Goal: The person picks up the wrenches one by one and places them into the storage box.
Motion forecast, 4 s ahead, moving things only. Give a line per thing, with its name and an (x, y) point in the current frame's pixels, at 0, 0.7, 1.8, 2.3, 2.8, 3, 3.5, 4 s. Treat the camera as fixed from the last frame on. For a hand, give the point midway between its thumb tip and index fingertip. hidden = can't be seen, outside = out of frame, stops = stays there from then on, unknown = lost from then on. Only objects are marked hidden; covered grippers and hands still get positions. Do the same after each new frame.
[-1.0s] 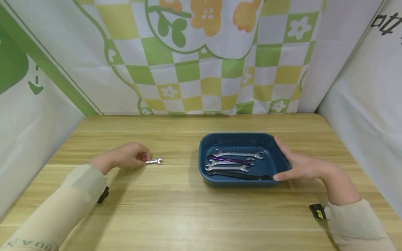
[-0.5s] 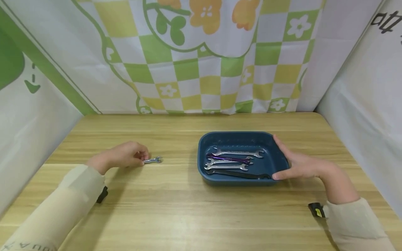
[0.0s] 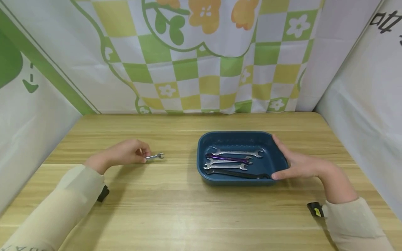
small silver wrench: (152, 157) (167, 149) (205, 145) (229, 143) (239, 158) (239, 159) (237, 163) hidden
left hand: (143, 160) (157, 153) (194, 147) (218, 146) (228, 159) (227, 159) (226, 164) unknown

